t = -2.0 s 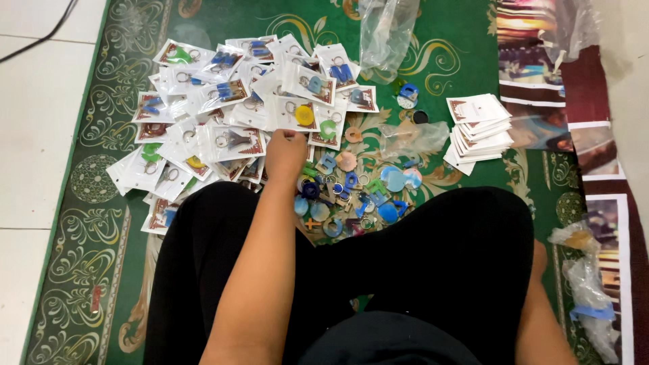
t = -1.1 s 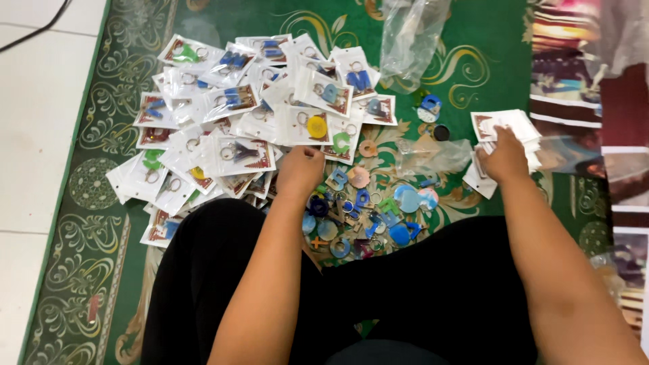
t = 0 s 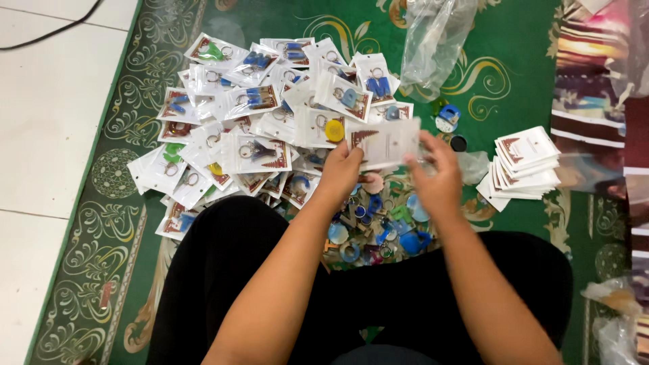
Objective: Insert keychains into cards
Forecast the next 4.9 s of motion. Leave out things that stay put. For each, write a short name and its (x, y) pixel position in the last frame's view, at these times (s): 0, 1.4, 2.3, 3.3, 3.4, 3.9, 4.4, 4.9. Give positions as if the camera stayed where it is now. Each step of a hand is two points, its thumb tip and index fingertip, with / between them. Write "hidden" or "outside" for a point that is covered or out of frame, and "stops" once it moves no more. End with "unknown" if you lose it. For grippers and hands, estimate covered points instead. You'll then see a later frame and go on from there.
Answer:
white zip pouch with printed card: (383, 144) (372, 150) (388, 163) (369, 143) (370, 143) (372, 146) (370, 147) (365, 143)
blue looped letter keychain: hidden hidden hidden hidden hidden hidden (411, 155) (403, 178)
left hand: (360, 153)/(366, 147) (383, 165)/(373, 178) (388, 190)/(389, 136) (380, 163)/(350, 122) (383, 163)/(349, 120) (384, 166)/(353, 127) (381, 164)/(352, 131) (378, 160)/(343, 130)
right hand: (403, 159)/(419, 135) (384, 169)/(389, 167) (394, 166)/(393, 159) (381, 217)/(378, 195) (380, 218)/(378, 196) (378, 215)/(378, 199) (404, 160)/(404, 155) (401, 185)/(403, 179)

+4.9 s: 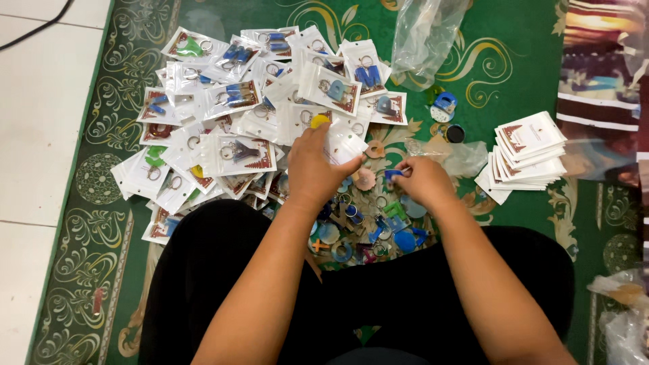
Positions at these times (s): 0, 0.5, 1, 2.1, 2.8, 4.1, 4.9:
white zip pouch with printed card: (345, 143) (342, 142) (343, 143) (358, 155) (369, 170) (377, 175) (375, 163)
dark blue letter N keychain: hidden hidden hidden (411, 154) (396, 173) (365, 179) (359, 165)
left hand: (363, 158)/(327, 127) (358, 154)/(323, 126) (359, 153)/(324, 126) (373, 171)/(351, 134) (378, 196)/(373, 146) (384, 200)/(382, 152) (388, 185)/(361, 126)
right hand: (394, 180)/(396, 174) (383, 229)/(379, 210) (362, 209)/(358, 190) (413, 134)/(403, 132) (397, 176)/(390, 159) (396, 177)/(374, 167) (402, 165)/(385, 154)

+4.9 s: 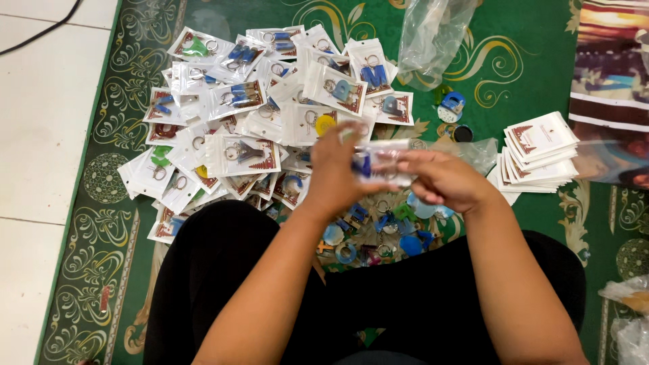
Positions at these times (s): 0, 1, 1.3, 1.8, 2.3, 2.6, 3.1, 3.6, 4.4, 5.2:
white zip pouch with printed card: (379, 164) (348, 123) (349, 123) (364, 137) (366, 140) (370, 143) (376, 144) (374, 171) (375, 171) (397, 138)
dark blue letter N keychain: (363, 165) (339, 127) (341, 127) (357, 139) (358, 142) (362, 146) (371, 147) (373, 178) (374, 179) (391, 143)
left hand: (393, 187)/(366, 127) (324, 132)/(312, 123) (325, 134)/(314, 124) (342, 141)/(333, 129) (344, 142)/(334, 129) (346, 149)/(338, 136) (355, 158)/(344, 147) (378, 151)/(375, 144) (370, 153)/(364, 155) (337, 136)/(346, 131)
right hand: (407, 166)/(390, 155) (387, 219)/(400, 213) (392, 201)/(396, 198) (401, 144)/(404, 127) (399, 151)/(400, 132) (392, 155)/(390, 135) (402, 145)/(402, 128) (384, 157)/(386, 134) (390, 155)/(398, 153) (423, 129)/(427, 138)

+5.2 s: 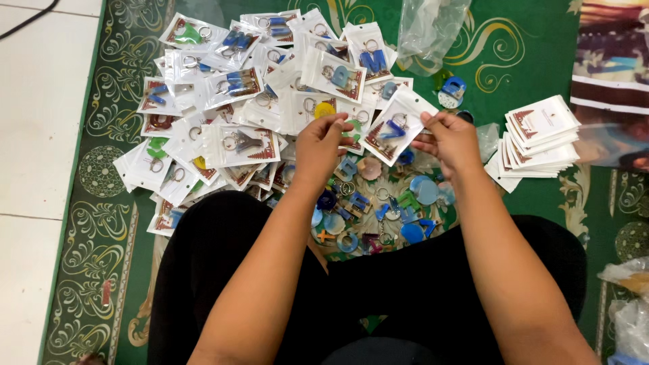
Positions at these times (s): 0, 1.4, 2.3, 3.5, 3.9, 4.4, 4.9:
white zip pouch with printed card: (399, 125) (394, 107) stops
white zip pouch with printed card: (542, 120) (550, 112) (383, 140) (385, 138) (386, 151) (377, 143) (356, 133)
dark blue letter N keychain: (392, 130) (388, 111) stops
left hand: (338, 124)/(347, 118) (340, 127)/(345, 121) (360, 148)/(363, 148) (374, 151)/(364, 167) (386, 179)/(386, 119) (384, 169)/(368, 127) (369, 152)/(341, 115)
right hand: (425, 116)/(429, 125) (543, 125)/(539, 121) (409, 142)/(409, 134) (393, 140)/(396, 138) (390, 151)/(388, 137) (406, 142)/(399, 134) (388, 201)/(399, 199)

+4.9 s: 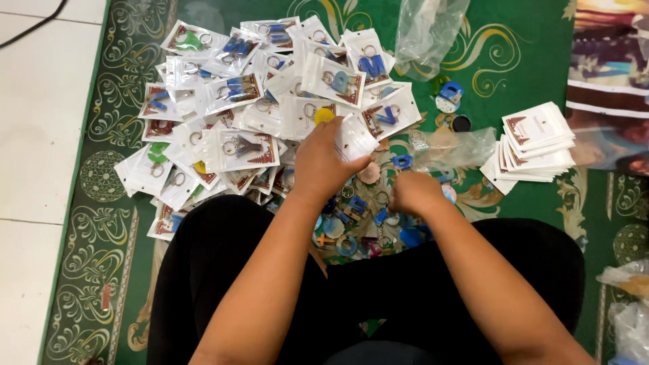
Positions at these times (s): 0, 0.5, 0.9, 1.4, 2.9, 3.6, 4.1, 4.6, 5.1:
white zip pouch with printed card: (355, 138) (355, 142) (367, 155) (375, 159) (378, 161) (375, 152) (376, 135) (377, 166) (378, 164)
small teal letter keychain: (392, 217) (397, 151) (391, 150) (368, 165) (365, 171) (361, 157) (364, 145) (378, 175) (381, 172)
left hand: (369, 157)/(341, 120) (367, 161)/(344, 125) (375, 179)/(361, 135) (380, 182)/(371, 136) (383, 186)/(378, 138) (361, 139)/(345, 128) (350, 133)/(339, 130) (384, 148)/(377, 139) (373, 138)/(373, 140)
right hand: (387, 205)/(398, 203) (397, 146)/(396, 138) (396, 147)/(393, 139) (377, 163)/(379, 153) (391, 163)/(378, 159) (401, 153)/(379, 139) (415, 127)/(419, 110) (382, 146)/(383, 143) (390, 138)/(393, 142)

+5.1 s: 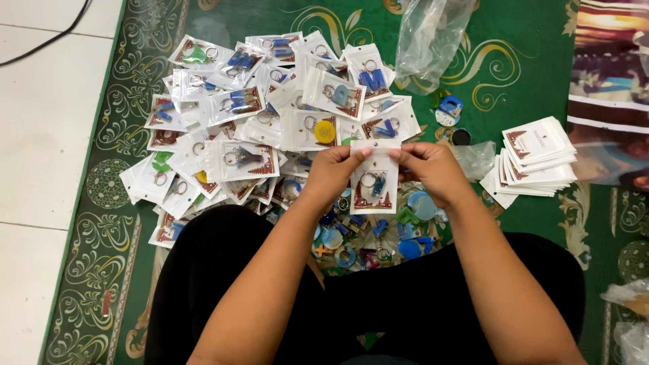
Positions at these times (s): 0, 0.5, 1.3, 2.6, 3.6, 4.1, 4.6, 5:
white zip pouch with printed card: (374, 177) (376, 179) (397, 102) stops
white zip pouch with printed card: (536, 141) (536, 141) (536, 141) (515, 96) (390, 143) (373, 159) (373, 162) (375, 169)
small teal letter keychain: (377, 186) (379, 187) (389, 109) stops
left hand: (371, 152)/(371, 153) (362, 153)/(365, 155) (339, 139)/(335, 137) (381, 158)/(377, 147) (364, 160)/(354, 152) (372, 168)/(368, 169) (374, 173)/(361, 179) (380, 197)/(379, 139)
right hand: (388, 152)/(391, 155) (393, 157)/(397, 160) (417, 134)/(427, 121) (528, 122)/(527, 118) (400, 154)/(409, 150) (376, 172)/(384, 168) (388, 164)/(392, 163) (386, 166)/(400, 159)

